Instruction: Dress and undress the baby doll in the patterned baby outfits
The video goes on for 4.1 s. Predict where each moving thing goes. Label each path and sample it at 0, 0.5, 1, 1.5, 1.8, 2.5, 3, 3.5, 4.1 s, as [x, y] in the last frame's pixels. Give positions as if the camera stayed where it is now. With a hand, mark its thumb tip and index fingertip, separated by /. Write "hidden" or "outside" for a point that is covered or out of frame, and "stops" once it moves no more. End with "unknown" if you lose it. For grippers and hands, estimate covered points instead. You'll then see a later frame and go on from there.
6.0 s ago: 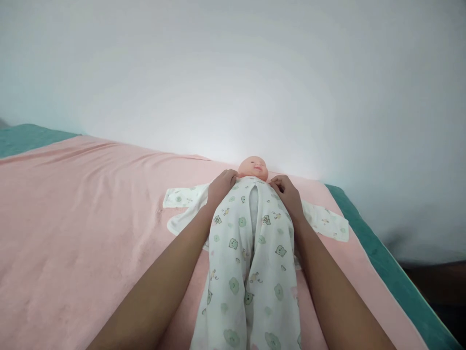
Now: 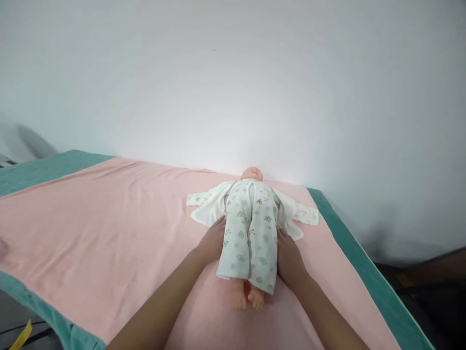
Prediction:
white patterned baby pants: [250, 229] [248, 231] [248, 231] [248, 231] [247, 230] [247, 243] [251, 244] [251, 238] [250, 251]
left hand: [237, 239]/[245, 232] [233, 230]/[238, 230] [212, 242]/[227, 233] [209, 269]/[219, 254] [214, 280]/[218, 276] [215, 311]/[213, 318] [223, 292]/[226, 285] [256, 283]/[258, 283] [244, 315]/[248, 330]
right hand: [270, 239]/[263, 228] [275, 246]/[264, 238] [284, 252]/[277, 257] [263, 273]/[256, 260] [238, 284]/[235, 286] [248, 315]/[242, 325] [279, 303]/[265, 282] [284, 293]/[277, 298] [293, 339]/[287, 346]

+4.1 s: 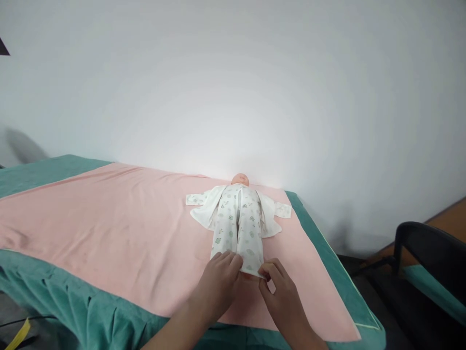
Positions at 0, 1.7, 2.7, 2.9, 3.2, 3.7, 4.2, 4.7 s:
white patterned baby shirt: [213, 204] [213, 204] [248, 198] stops
left hand: [234, 265]/[237, 274] [205, 226]/[207, 221] [198, 206]/[205, 201] stops

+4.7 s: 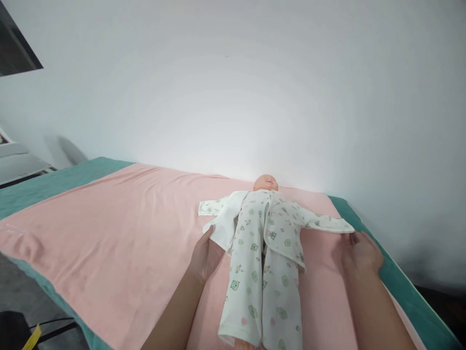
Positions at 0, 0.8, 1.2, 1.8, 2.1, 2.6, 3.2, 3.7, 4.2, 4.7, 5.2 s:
white patterned baby shirt: [275, 214] [276, 215] [272, 215] [267, 218] [264, 210] [267, 214] [267, 216] stops
left hand: [213, 225]/[224, 215] [213, 225]/[224, 215] [212, 223]/[226, 215] [213, 222]/[223, 214] [257, 231]/[267, 221] [257, 189]/[260, 191] [265, 187]/[264, 187] [267, 187]/[269, 188] [268, 190]/[267, 188] [265, 191]/[268, 192] [265, 189]/[267, 193]

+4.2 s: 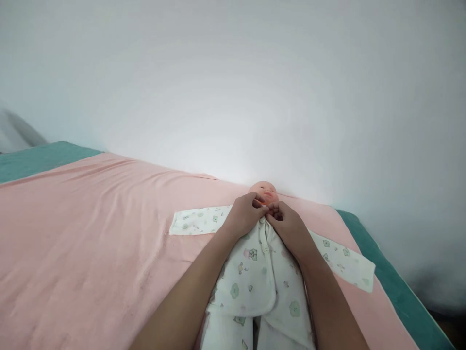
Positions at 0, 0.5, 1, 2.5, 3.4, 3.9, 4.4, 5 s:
white patterned baby shirt: [263, 252] [263, 251] [263, 251] [265, 255] [262, 259] [256, 258] [265, 258] [266, 264]
left hand: [266, 207]/[265, 204] [262, 209]/[266, 209] [262, 206]/[265, 209] [266, 227]/[268, 229] [265, 229]/[266, 226] [253, 245]/[258, 243] [261, 266]/[266, 267] [263, 274]/[266, 272]
right hand: [265, 211]/[265, 211] [268, 210]/[266, 212] [271, 210]/[269, 212] [272, 228]/[269, 228] [263, 237]/[264, 228] [261, 255]/[269, 244] [270, 270]/[272, 279] [269, 279]/[267, 271]

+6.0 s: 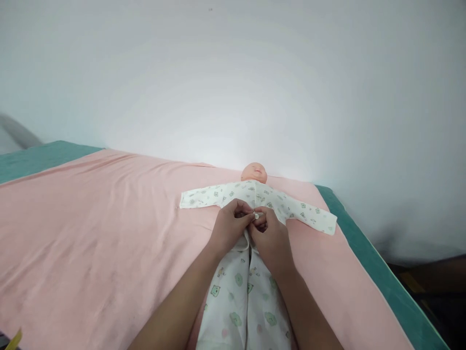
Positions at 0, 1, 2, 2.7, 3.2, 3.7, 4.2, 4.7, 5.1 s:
white patterned baby shirt: [256, 206] [254, 213] [252, 214] [253, 215] [252, 216] [250, 211] stops
left hand: [255, 215]/[251, 212] [244, 244]/[246, 239] [244, 251]/[250, 250] [216, 254]/[220, 238] [218, 251]/[211, 256] [220, 247]/[211, 250] stops
right hand: [252, 221]/[252, 212] [259, 245]/[261, 231] [260, 254]/[251, 249] [290, 261]/[282, 239] [291, 268]/[284, 263] [255, 247]/[249, 240] [254, 248]/[251, 237] [253, 248]/[249, 246] [255, 244]/[246, 236]

